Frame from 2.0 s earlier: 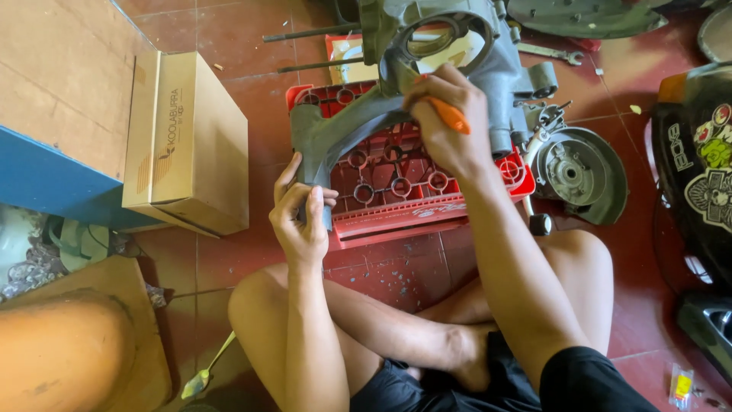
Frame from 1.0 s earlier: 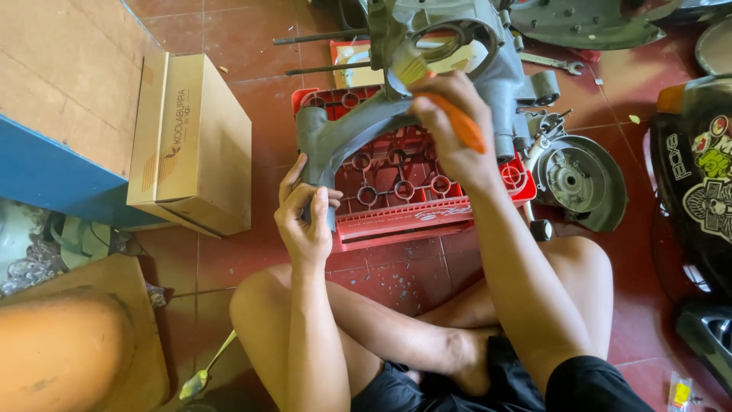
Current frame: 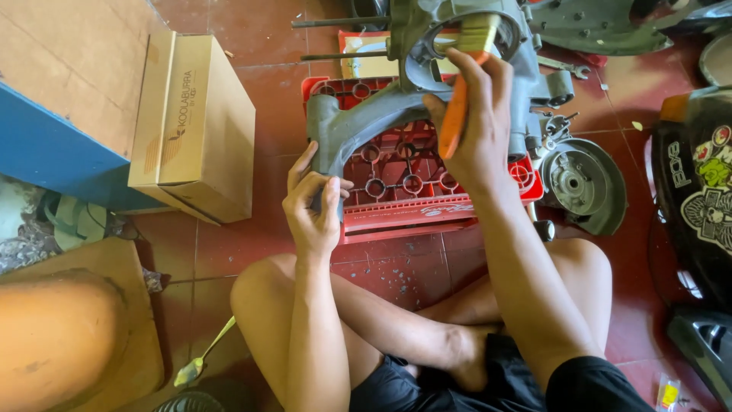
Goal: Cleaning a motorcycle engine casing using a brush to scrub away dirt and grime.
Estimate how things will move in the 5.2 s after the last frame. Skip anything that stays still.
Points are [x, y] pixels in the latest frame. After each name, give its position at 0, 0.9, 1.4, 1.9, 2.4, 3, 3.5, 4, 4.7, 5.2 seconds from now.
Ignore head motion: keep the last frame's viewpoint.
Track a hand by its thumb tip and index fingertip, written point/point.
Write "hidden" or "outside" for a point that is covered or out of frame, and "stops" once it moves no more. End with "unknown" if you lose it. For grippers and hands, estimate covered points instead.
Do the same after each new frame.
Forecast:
orange-handled paintbrush: [467, 80] [468, 119] [455, 109] [440, 100] [411, 134] [359, 118] [340, 190] [397, 179] [393, 170] [396, 167]
left hand: [337, 181]/[349, 197] [337, 178]/[351, 187] [337, 179]/[346, 193] [338, 181]/[348, 192] [335, 179]/[348, 188] [304, 176]/[297, 158] [273, 181]/[288, 154] [278, 172]/[296, 156] [281, 170]/[299, 160] [279, 170]/[299, 162]
right hand: [426, 95]/[451, 53] [437, 136]/[443, 113] [438, 113]/[442, 79] [420, 101]/[438, 73] [397, 134]/[399, 127] [346, 124]/[348, 118] [333, 197]/[332, 190] [391, 184]/[386, 177] [384, 176]/[383, 171] [386, 175]/[385, 166]

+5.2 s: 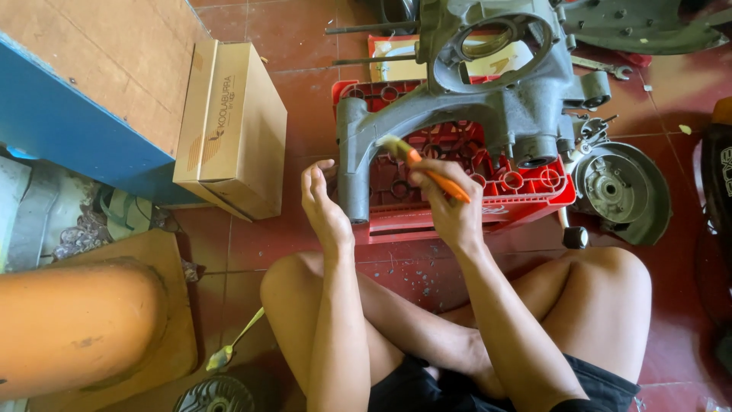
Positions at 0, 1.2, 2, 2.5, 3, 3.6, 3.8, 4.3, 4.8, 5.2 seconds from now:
orange-handled paintbrush: [423, 167] [456, 153] [462, 153] [449, 162] [431, 159] [435, 157] [416, 171] [406, 176] [397, 189] [435, 148]
right hand: [412, 175]/[412, 166] [442, 155]/[438, 150] [453, 154]/[456, 149] [458, 156]/[440, 157] [406, 182]/[414, 144] [407, 174]/[421, 141] [398, 192]/[395, 164] [408, 198]/[397, 184] [389, 198]/[380, 191] [423, 164]/[427, 136]

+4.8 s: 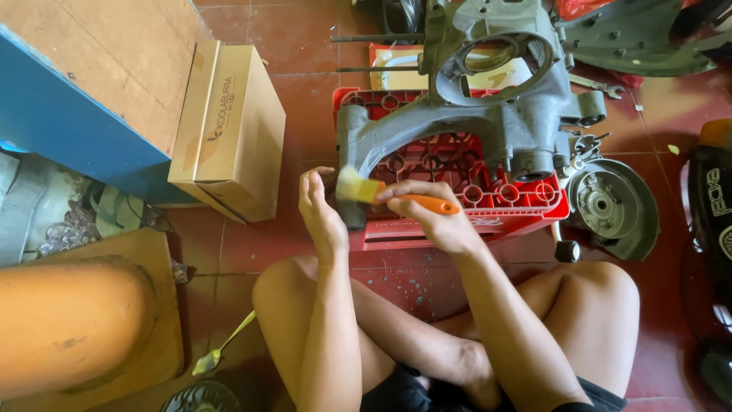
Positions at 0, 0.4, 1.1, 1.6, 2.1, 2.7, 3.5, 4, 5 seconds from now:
orange-handled paintbrush: [395, 196] [434, 157] [561, 131] [570, 123] [591, 113] [555, 105] [497, 104] [471, 118] [535, 112]
right hand: [387, 205]/[378, 198] [422, 172]/[427, 145] [546, 134]/[547, 123] [562, 126]/[555, 119] [573, 114]/[571, 113] [548, 103]/[547, 96] [490, 110]/[484, 111] [457, 121]/[449, 115] [513, 125]/[503, 114]

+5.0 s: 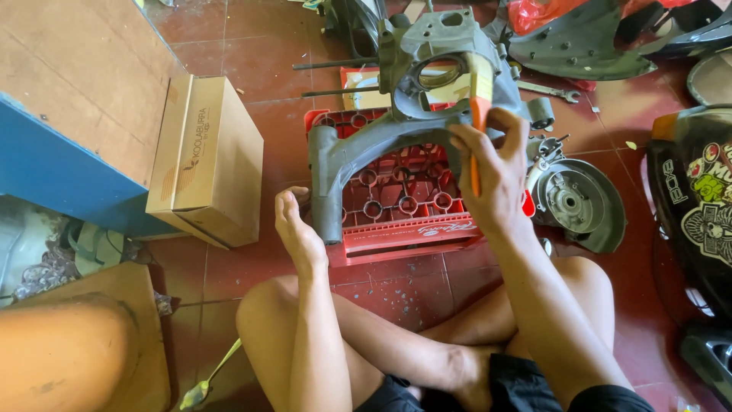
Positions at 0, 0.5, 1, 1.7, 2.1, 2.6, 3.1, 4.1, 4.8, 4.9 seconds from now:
orange-handled paintbrush: [478, 120] [457, 116] [460, 107] [473, 105] [431, 125] [422, 136] [428, 124] [454, 118] [445, 119] [463, 129]
right hand: [461, 133]/[451, 124] [443, 122]/[440, 124] [446, 109]/[435, 103] [458, 106]/[464, 100] [414, 133]/[413, 126] [408, 142]/[406, 142] [422, 144]/[419, 139] [440, 133]/[437, 125] [423, 134]/[426, 121] [460, 134]/[448, 130]

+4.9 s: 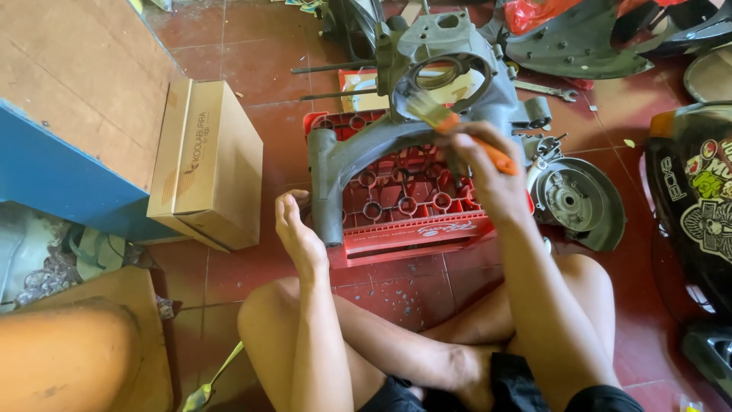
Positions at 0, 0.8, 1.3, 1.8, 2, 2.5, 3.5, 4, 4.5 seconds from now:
orange-handled paintbrush: [460, 130] [552, 42] [496, 3] outside outside outside outside [531, 36] [527, 15]
left hand: [285, 196]/[305, 194] [444, 54]/outside [416, 67]/[420, 10] [420, 73]/outside [414, 80]/outside [409, 101]/[358, 96] [390, 93]/[359, 84] [385, 89]/[351, 91] [387, 91]/[356, 86]
right hand: [457, 135]/[446, 132] [550, 38]/[548, 35] outside outside outside outside/[400, 17] outside [528, 37]/[523, 38] [519, 19]/[520, 14]

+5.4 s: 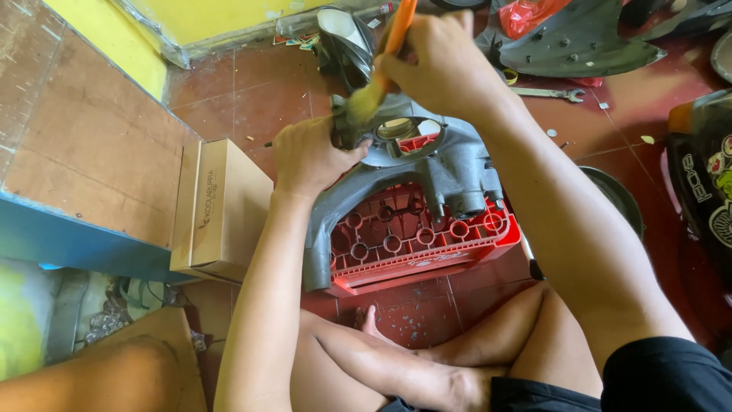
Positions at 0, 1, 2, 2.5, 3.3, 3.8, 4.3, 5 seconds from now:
orange-handled paintbrush: [387, 59] [498, 45] [427, 23] [433, 32] [485, 68] [503, 73] [513, 108] [501, 170]
right hand: [381, 60]/[384, 65] [488, 51]/[482, 46] [431, 26]/[434, 20] [436, 31]/[441, 35] [474, 76]/[472, 79] [497, 78]/[489, 88] [502, 107]/[499, 102] [493, 165]/[497, 157]

